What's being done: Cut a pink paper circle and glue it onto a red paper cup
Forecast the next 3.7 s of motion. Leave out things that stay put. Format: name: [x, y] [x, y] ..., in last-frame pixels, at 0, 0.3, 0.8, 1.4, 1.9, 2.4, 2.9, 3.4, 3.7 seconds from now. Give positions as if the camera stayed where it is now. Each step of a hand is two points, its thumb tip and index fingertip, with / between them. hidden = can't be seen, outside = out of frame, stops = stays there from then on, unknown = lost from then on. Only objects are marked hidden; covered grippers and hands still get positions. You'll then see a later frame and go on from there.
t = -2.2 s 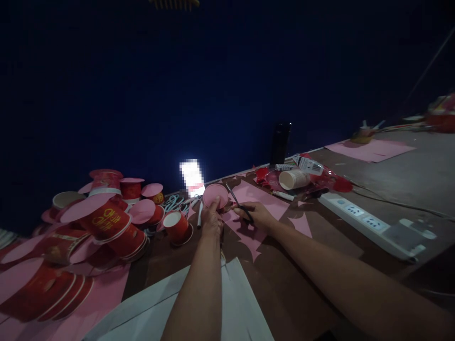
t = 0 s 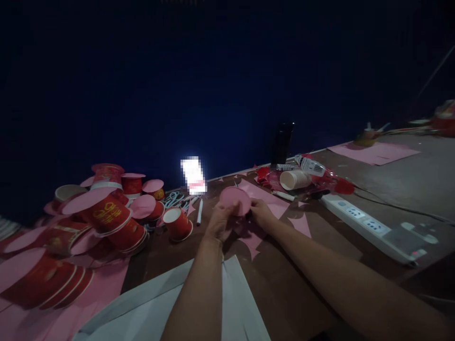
pink paper circle: [235, 201] [215, 197] stops
left hand: [240, 203]/[239, 199] [218, 196]/[214, 193] stops

